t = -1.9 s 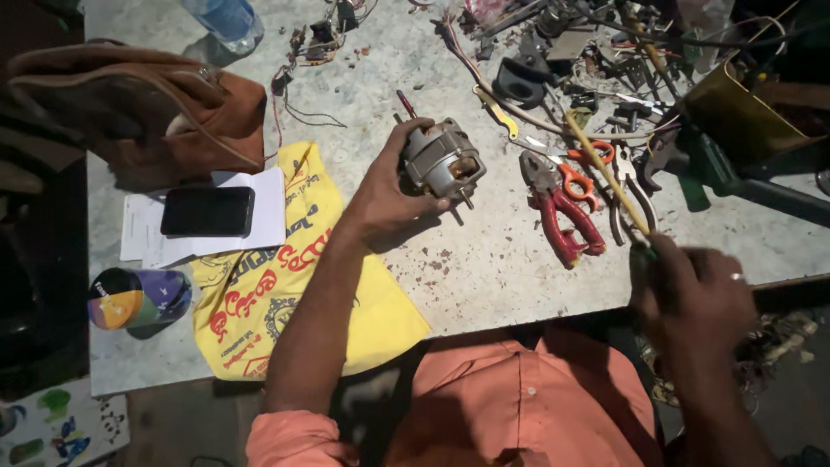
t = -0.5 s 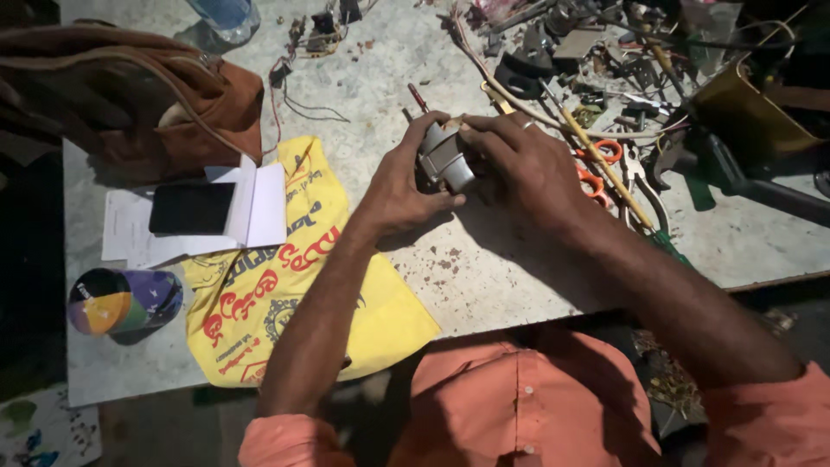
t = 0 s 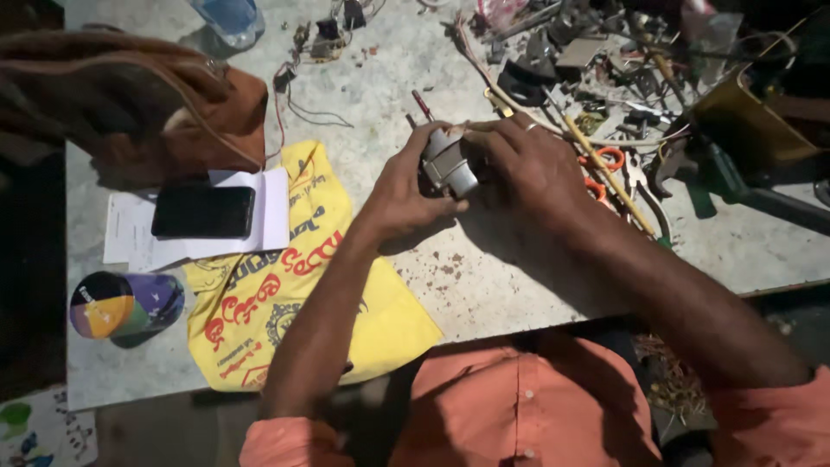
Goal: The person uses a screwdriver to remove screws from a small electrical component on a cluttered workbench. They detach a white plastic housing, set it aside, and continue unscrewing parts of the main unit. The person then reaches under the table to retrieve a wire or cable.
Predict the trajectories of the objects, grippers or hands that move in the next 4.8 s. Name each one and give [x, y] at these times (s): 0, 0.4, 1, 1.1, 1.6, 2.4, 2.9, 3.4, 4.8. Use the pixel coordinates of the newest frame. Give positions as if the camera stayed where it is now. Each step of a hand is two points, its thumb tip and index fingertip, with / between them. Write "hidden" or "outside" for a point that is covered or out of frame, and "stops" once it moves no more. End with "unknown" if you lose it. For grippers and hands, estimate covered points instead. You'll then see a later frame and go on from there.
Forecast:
small grey metal electric motor: [449, 161] [466, 178] [475, 181] [473, 179] [471, 182] [468, 178] [467, 160] [480, 159] [466, 158]
long yellow screwdriver with green handle: [616, 189] [616, 189] [616, 189] [616, 189] [616, 189] [616, 189] [616, 189] [647, 197] [555, 274]
left hand: [465, 207]/[452, 125] [466, 216]/[450, 129] [461, 219]/[449, 154] [462, 218]/[448, 157] [462, 216]/[460, 141] [470, 220]/[449, 144] [476, 208]/[431, 148] [506, 213]/[441, 128] [486, 207]/[430, 130]
right hand: [485, 184]/[470, 132] [496, 202]/[473, 117] [508, 201]/[488, 141] [508, 198]/[489, 141] [502, 195]/[486, 144] [527, 193]/[491, 130] [721, 237]/[743, 205] [666, 267]/[689, 243] [606, 341]/[605, 306]

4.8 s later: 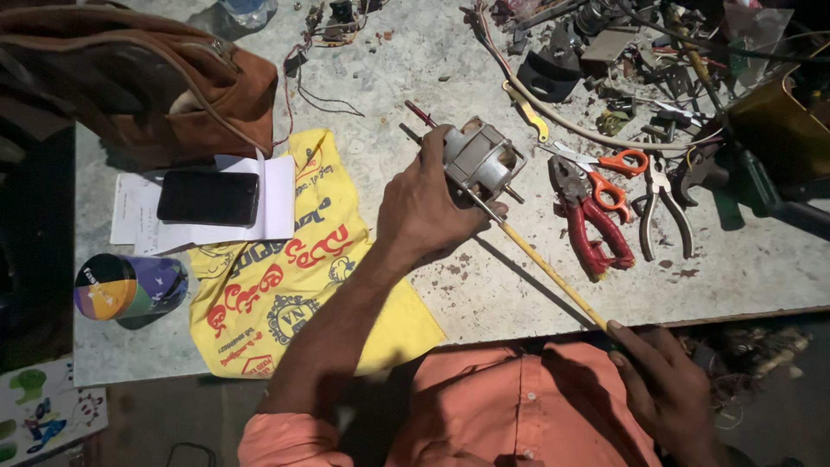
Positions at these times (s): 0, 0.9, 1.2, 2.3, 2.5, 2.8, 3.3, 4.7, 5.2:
small grey metal electric motor: [479, 158] [473, 163] [476, 164] [472, 160] [473, 159] [472, 160] [466, 162] [455, 148] [462, 157]
long yellow screwdriver with green handle: [567, 288] [549, 317] [550, 315] [528, 307] [526, 298] [526, 298] [527, 308] [569, 270] [571, 255]
left hand: [498, 212]/[442, 127] [491, 202]/[440, 130] [480, 205]/[445, 129] [484, 202]/[435, 131] [488, 199]/[433, 125] [486, 201]/[434, 134] [482, 206]/[429, 138] [480, 196]/[425, 120] [480, 206]/[439, 117]
right hand: [616, 357]/[618, 321] [632, 373]/[599, 351] [624, 381]/[610, 351] [611, 362]/[585, 341] [605, 371]/[606, 333] [602, 366]/[608, 338] [622, 368]/[588, 349] [624, 355]/[622, 322] [623, 345]/[624, 305]

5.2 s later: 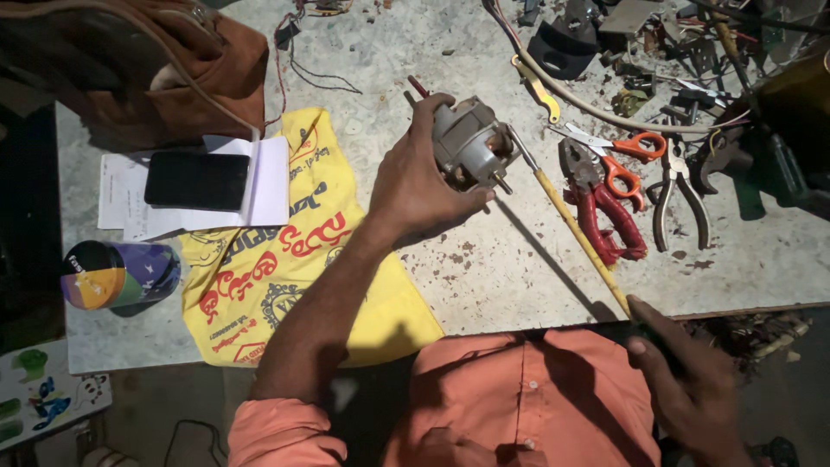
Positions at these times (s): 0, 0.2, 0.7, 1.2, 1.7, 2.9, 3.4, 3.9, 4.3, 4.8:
small grey metal electric motor: [468, 141] [469, 140] [473, 141] [474, 141] [476, 141] [482, 153] [478, 157] [500, 152] [498, 152] [499, 162]
long yellow screwdriver with green handle: [598, 263] [594, 257] [596, 266] [607, 262] [604, 264] [628, 263] [608, 288] [604, 293] [595, 313] [568, 328]
left hand: [487, 196]/[444, 96] [486, 194]/[449, 93] [490, 193]/[453, 94] [493, 196]/[455, 95] [489, 196]/[464, 93] [497, 213]/[483, 102] [473, 94]/[469, 97] [499, 98]/[511, 99] [505, 114]/[515, 97] [509, 131]/[510, 114]
right hand: [635, 344]/[638, 303] [634, 337]/[637, 295] [638, 340]/[640, 298] [646, 338]/[650, 298] [648, 338]/[646, 295] [688, 355]/[681, 303] [667, 370]/[657, 334] [685, 356]/[639, 345] [668, 384]/[633, 364] [630, 397]/[589, 366]

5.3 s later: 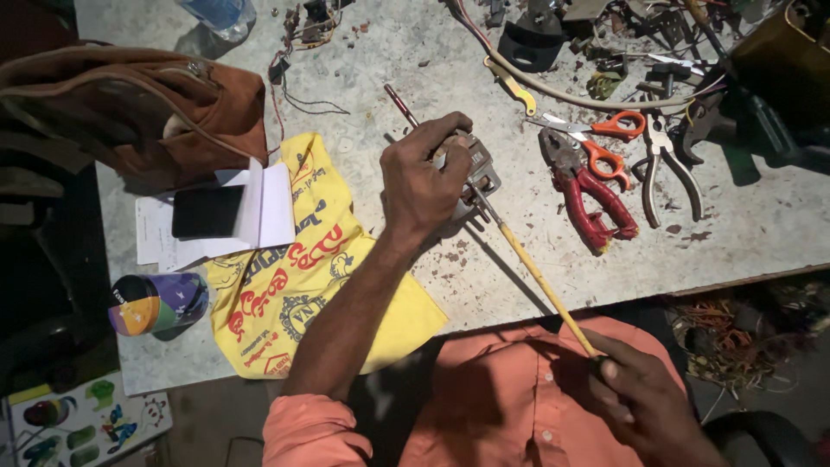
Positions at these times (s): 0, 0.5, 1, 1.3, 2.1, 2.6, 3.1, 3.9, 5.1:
small grey metal electric motor: [459, 167] [455, 164] [454, 165] [457, 166] [450, 177] [459, 176] [464, 175] [467, 179] [577, 226]
long yellow screwdriver with green handle: [558, 304] [543, 298] [548, 291] [556, 297] [535, 316] [546, 315] [542, 313] [551, 306] [671, 317]
left hand: [459, 141]/[463, 119] [457, 139]/[461, 117] [457, 138]/[459, 117] [457, 136]/[453, 107] [446, 126]/[449, 129] [455, 132]/[462, 126] [459, 133]/[468, 126] [463, 141]/[472, 133] [564, 242]/[539, 214]
right hand: [604, 364]/[568, 338] [583, 356]/[553, 332] [582, 353]/[582, 322] [614, 365]/[592, 341] [585, 373]/[533, 355] [606, 373]/[553, 350] [597, 371]/[552, 344] [587, 380]/[590, 345] [715, 398]/[704, 362]

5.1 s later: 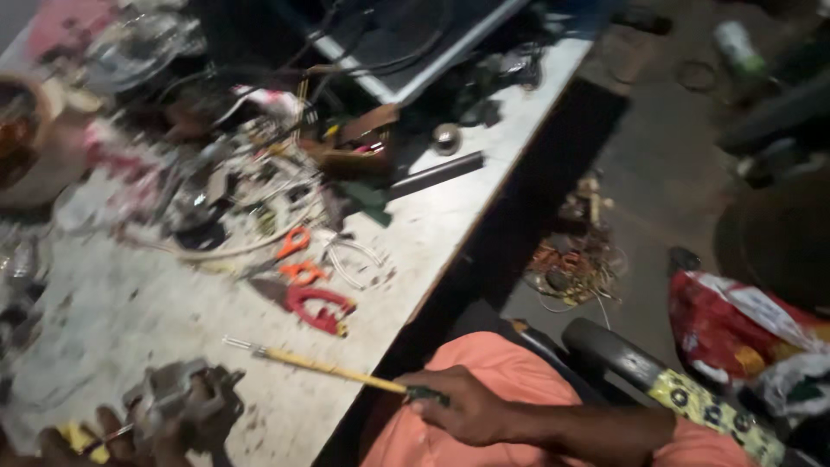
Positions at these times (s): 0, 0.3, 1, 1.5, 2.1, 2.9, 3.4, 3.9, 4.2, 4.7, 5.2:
small grey metal electric motor: [184, 402] [198, 394] outside outside outside outside outside outside outside outside outside
long yellow screwdriver with green handle: [353, 375] [361, 368] [308, 425] [301, 437] [292, 454] [315, 443] [313, 456] outside [304, 452] [325, 441] [320, 455]
left hand: [174, 426]/[131, 428] [167, 383]/[142, 379] outside/[70, 442] [46, 466]/[73, 444] outside/[68, 451] outside/[63, 452] outside/[54, 461] outside outside outside outside
right hand: [417, 405]/[398, 383] [422, 400]/[406, 378] [366, 452]/[351, 417] [362, 459]/[349, 432] outside/[338, 454] [363, 458]/[359, 439] outside/[346, 464] outside/[324, 464] outside/[338, 460] [375, 463]/[375, 446] outside/[358, 456]

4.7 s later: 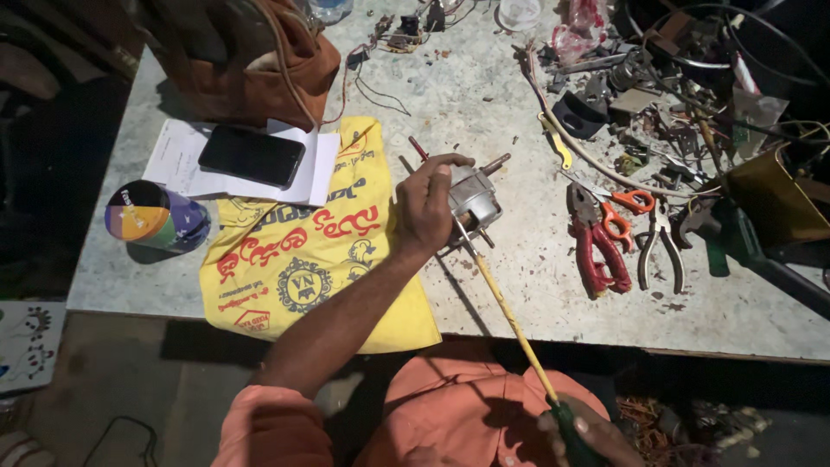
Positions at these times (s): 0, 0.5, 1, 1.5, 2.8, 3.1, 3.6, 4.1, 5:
long yellow screwdriver with green handle: [524, 342] [520, 347] [529, 339] [560, 342] [540, 323] [540, 324] [558, 312] [566, 323] [579, 309]
left hand: [443, 167]/[467, 163] [440, 168]/[462, 163] [442, 171]/[463, 163] [464, 178]/[470, 164] [468, 171]/[478, 159] [467, 171]/[477, 160] [486, 177]/[479, 164] [478, 176]/[477, 163] [479, 183]/[476, 171]
right hand: [573, 408]/[544, 388] [567, 410]/[535, 379] [561, 432]/[558, 379] [584, 417]/[589, 384] [566, 389]/[565, 361] [567, 390]/[566, 362] [590, 393]/[593, 357] [622, 380]/[593, 367] [615, 383]/[615, 353]

